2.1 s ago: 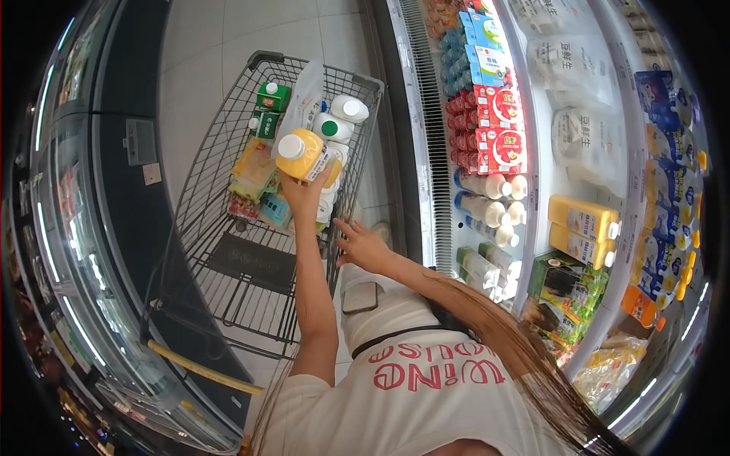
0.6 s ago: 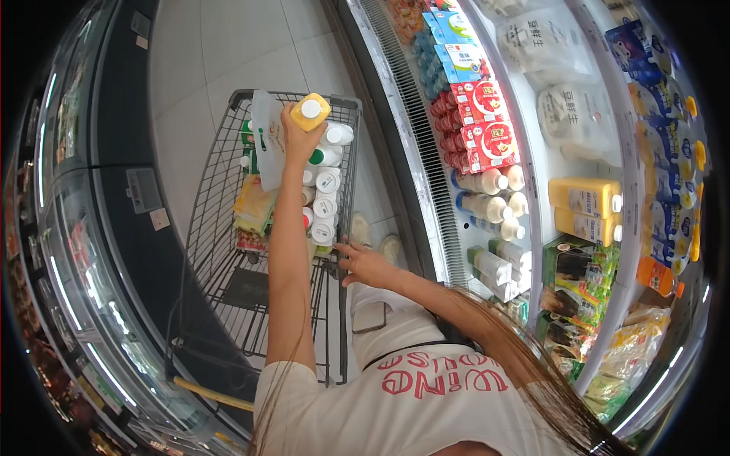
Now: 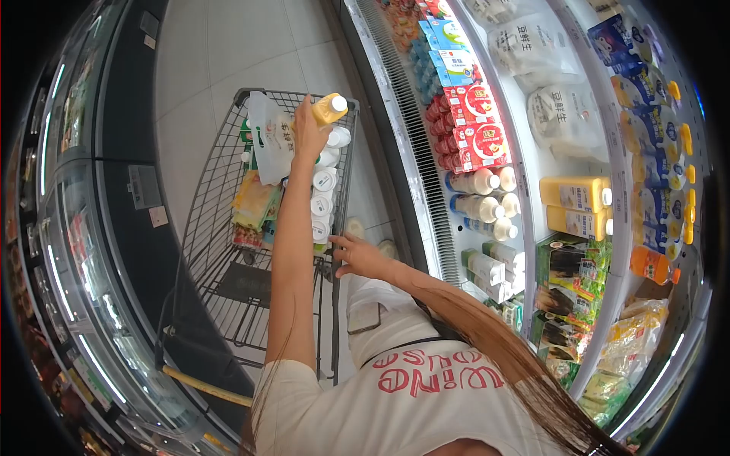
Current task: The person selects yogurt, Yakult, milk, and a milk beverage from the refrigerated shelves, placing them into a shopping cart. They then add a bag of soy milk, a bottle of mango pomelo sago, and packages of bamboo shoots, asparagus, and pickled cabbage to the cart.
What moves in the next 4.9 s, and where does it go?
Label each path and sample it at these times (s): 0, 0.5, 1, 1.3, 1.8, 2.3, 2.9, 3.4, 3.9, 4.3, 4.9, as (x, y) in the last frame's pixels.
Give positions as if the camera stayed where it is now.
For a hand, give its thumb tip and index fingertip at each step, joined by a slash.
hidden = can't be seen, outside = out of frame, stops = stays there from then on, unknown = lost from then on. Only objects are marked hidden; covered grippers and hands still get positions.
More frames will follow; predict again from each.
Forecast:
wire shopping cart with yellow handle: (274, 231) (271, 252) (282, 257) (288, 271) (297, 302) (302, 338) (302, 348) (299, 340) stops
yellow mango drink bottle: (326, 111) (359, 260) stops
pack of dark unpeeled bamboo shoots: (574, 266) (574, 266) (574, 266) (574, 266) (574, 266) (574, 266) (574, 266) (574, 266) (574, 266) (575, 266) (584, 276)
left hand: (329, 125)/(313, 98) (342, 345)/(333, 341) (348, 363)/(342, 353) (348, 372)/(341, 364) (351, 401)/(349, 393) (365, 425)/(362, 421) (366, 441)/(361, 441) (366, 441)/(359, 441) (505, 365)/(513, 356) (578, 268)/(587, 247) (583, 276)/(592, 262)
right hand: (339, 276)/(339, 258) (344, 332)/(336, 321) (342, 347)/(341, 342) (338, 359)/(340, 356) (347, 387)/(348, 383) (385, 405)/(381, 399) (365, 412)/(364, 404) (362, 404)/(361, 399) (526, 363)/(528, 353) (584, 298)/(586, 291) (583, 318)/(583, 316)

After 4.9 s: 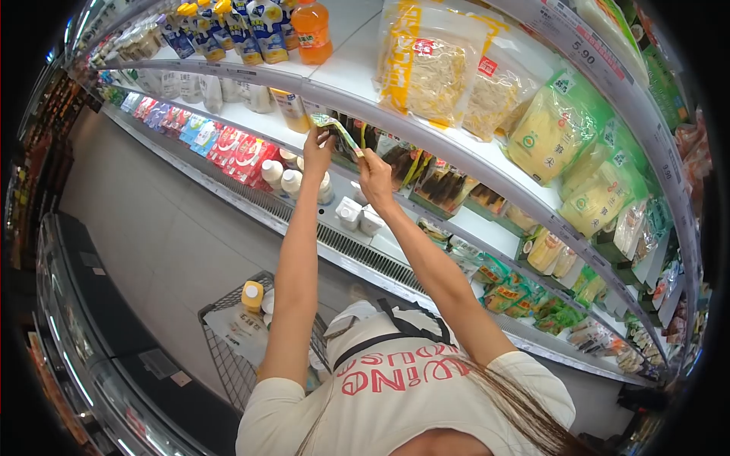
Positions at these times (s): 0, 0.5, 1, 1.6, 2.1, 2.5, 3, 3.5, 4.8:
pack of dark unpeeled bamboo shoots: (340, 137) (344, 217) (337, 328) (279, 407) (267, 395) (261, 376) (256, 361) stops
green pouch of pale sliced bamboo shoots: (524, 216) (524, 216) (524, 216) (524, 216) (524, 216) (524, 216) (524, 216) (524, 216) (540, 228)
left hand: (333, 138)/(326, 124) (321, 225)/(325, 213) (342, 348)/(336, 340) (303, 417)/(293, 417) (263, 384)/(262, 379) (258, 365)/(259, 359) (271, 374)/(270, 373) (391, 308)/(389, 301) (538, 196)/(535, 184)
right hand: (360, 156)/(361, 154) (369, 188)/(364, 198) (352, 329)/(349, 323) (318, 398)/(316, 388) (323, 389)/(323, 385) (322, 386)/(322, 383) (317, 388)/(317, 383) (408, 325)/(407, 317) (554, 238)/(554, 227)

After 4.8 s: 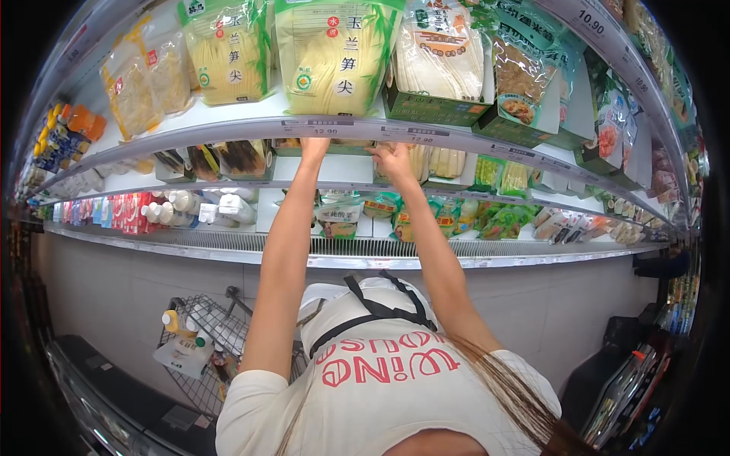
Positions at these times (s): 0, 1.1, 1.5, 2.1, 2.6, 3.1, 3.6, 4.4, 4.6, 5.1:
green pouch of pale sliced bamboo shoots: (351, 145) (245, 303) (205, 342) (222, 390) (225, 399) (239, 397) stops
left hand: (332, 116)/(325, 106) (246, 329)/(241, 310) (212, 365)/(207, 346) (236, 411)/(236, 406) (233, 412)/(233, 413) (249, 394)/(241, 401) (229, 341)/(228, 335) (386, 118)/(374, 109) (388, 121)/(381, 111) (384, 149)/(383, 145)
right hand: (375, 147)/(376, 135) (254, 265)/(251, 274) (195, 309)/(204, 311) (211, 371)/(224, 375) (247, 387)/(248, 383) (244, 389)/(243, 387) (240, 361)/(238, 353) (437, 182)/(435, 174) (443, 169)/(444, 161) (436, 156)/(433, 152)

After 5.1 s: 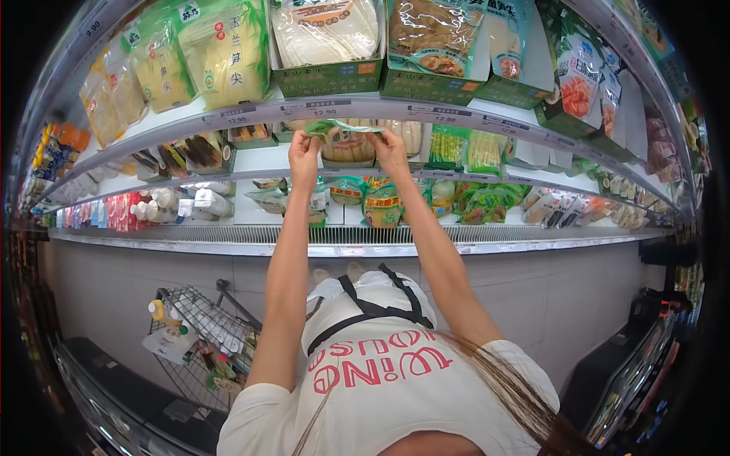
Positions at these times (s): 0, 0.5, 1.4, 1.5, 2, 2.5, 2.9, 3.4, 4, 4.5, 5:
wire shopping cart with yellow handle: (208, 353) (208, 353) (208, 353) (208, 353) (208, 353) (208, 353) (208, 353) (191, 418) (192, 436) outside outside
green pouch of yellow bamboo spears: (344, 139) (312, 186) (247, 262) (239, 265) (241, 350) (249, 367) (267, 342) stops
left hand: (317, 135)/(317, 132) (254, 200)/(258, 187) (219, 344)/(221, 330) (212, 349)/(215, 337) (223, 404)/(222, 398) (228, 408)/(231, 403) (242, 379)/(252, 376) (236, 380)/(237, 377) (240, 384)/(251, 381) (270, 392)/(278, 389) (309, 398)/(313, 394)
right hand: (368, 137)/(367, 133) (321, 162)/(319, 167) (206, 261)/(203, 264) (196, 274)/(193, 276) (203, 369)/(204, 368) (224, 373)/(223, 373) (223, 373)/(221, 374) (246, 381)/(243, 380) (262, 383)/(251, 382) (291, 397)/(275, 395) (330, 399)/(308, 397)

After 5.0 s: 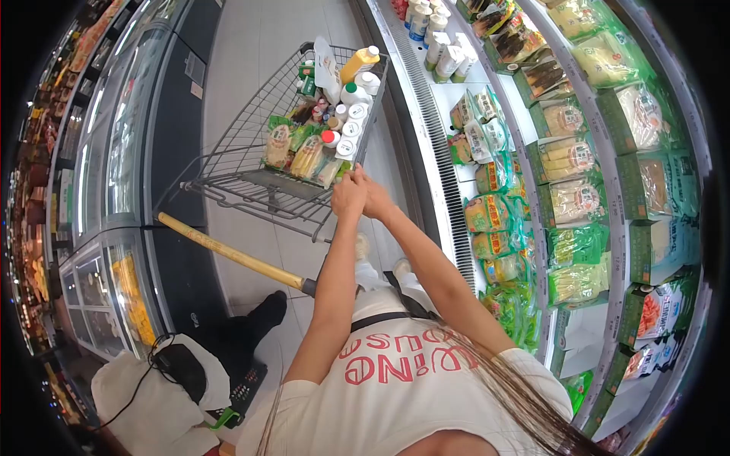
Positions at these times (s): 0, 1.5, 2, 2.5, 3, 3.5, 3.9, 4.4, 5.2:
wire shopping cart with yellow handle: (287, 157) (330, 185) (342, 223) (342, 247) (346, 254) (346, 248) stops
bright green pack of asparagus: (577, 245) (577, 245) (577, 245) (577, 245) (577, 245) (571, 241) (580, 259) (565, 321) (515, 367)
left hand: (360, 170)/(352, 179) (430, 298)/(421, 295) (459, 347)/(452, 339) (450, 387)/(459, 374) (498, 368)/(503, 357) (562, 265)/(567, 244) (566, 259)/(565, 236) (549, 343)/(548, 324) (476, 389)/(494, 368)
right hand: (348, 198)/(346, 175) (432, 285)/(418, 284) (460, 335)/(449, 334) (455, 368)/(446, 369) (551, 308)/(550, 300) (588, 245)/(590, 243) (596, 274)/(590, 266) (589, 316)/(583, 305) (546, 366)/(540, 346)

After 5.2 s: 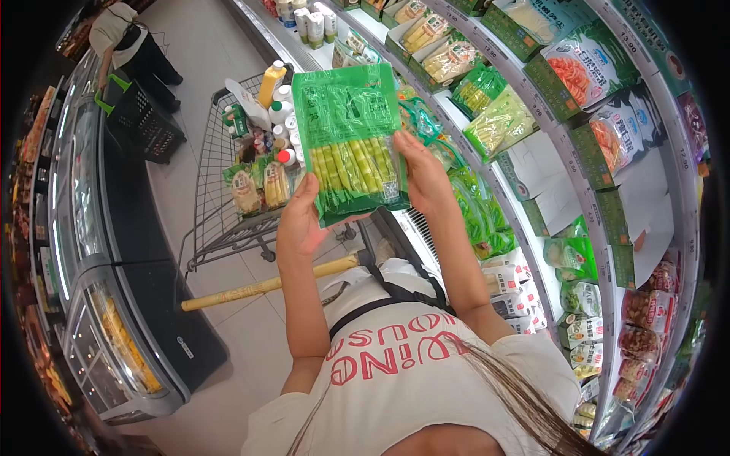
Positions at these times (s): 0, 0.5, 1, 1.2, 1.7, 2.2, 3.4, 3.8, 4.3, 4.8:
wire shopping cart with yellow handle: (260, 192) (260, 192) (260, 192) (260, 192) (260, 192) (260, 192) (270, 205) (274, 236) (282, 270) (300, 295)
bright green pack of asparagus: (349, 142) (314, 147) (295, 121) (260, 124) (267, 173) (267, 166) (287, 219) stops
left hand: (312, 175)/(337, 161) (278, 181)/(310, 165) (296, 160)/(291, 138) (252, 156)/(250, 145) (266, 199)/(261, 193) (286, 199)/(290, 195) (356, 278)/(346, 286) (356, 322)/(344, 330) (343, 372)/(330, 377) (346, 400)/(340, 403)
right hand: (398, 135)/(385, 126) (366, 136)/(353, 125) (332, 116)/(323, 110) (281, 126)/(277, 125) (279, 177)/(280, 172) (275, 180)/(275, 177) (324, 225)/(326, 220) (324, 260)/(325, 254) (319, 305)/(325, 292) (331, 330)/(336, 313)

